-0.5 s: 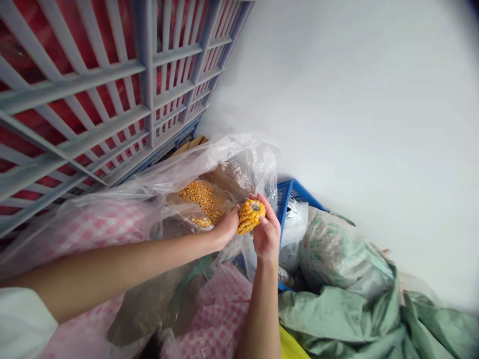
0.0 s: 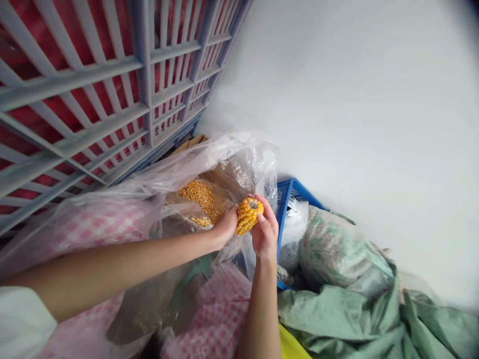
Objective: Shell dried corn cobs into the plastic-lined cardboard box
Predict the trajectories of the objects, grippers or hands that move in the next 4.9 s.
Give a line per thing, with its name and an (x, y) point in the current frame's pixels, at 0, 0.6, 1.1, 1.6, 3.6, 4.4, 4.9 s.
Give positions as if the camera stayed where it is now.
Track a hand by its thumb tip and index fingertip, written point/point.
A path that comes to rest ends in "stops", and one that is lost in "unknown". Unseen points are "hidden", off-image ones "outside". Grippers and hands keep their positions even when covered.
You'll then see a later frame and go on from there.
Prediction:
dried yellow corn cob: (247, 216) (253, 217) (252, 216) (252, 216) (251, 221) (249, 231) (247, 230)
left hand: (239, 207)/(245, 216) (255, 199)/(249, 218) stops
right hand: (258, 214)/(257, 197) (277, 213)/(274, 197) (275, 212)/(272, 197) (273, 214)/(273, 200) (291, 218)/(275, 204) (286, 215)/(263, 223) (281, 212)/(261, 223)

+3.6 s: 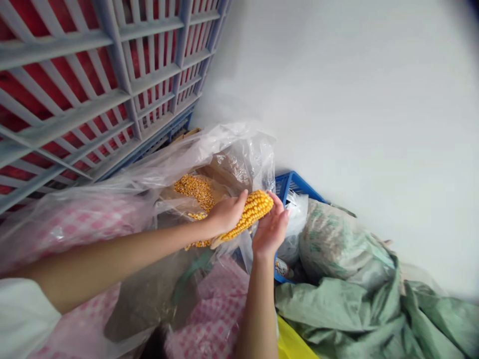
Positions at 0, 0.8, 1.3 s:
dried yellow corn cob: (245, 214) (244, 225) (242, 224)
right hand: (286, 211)/(270, 196) (282, 207)/(259, 216) (277, 204)/(257, 217)

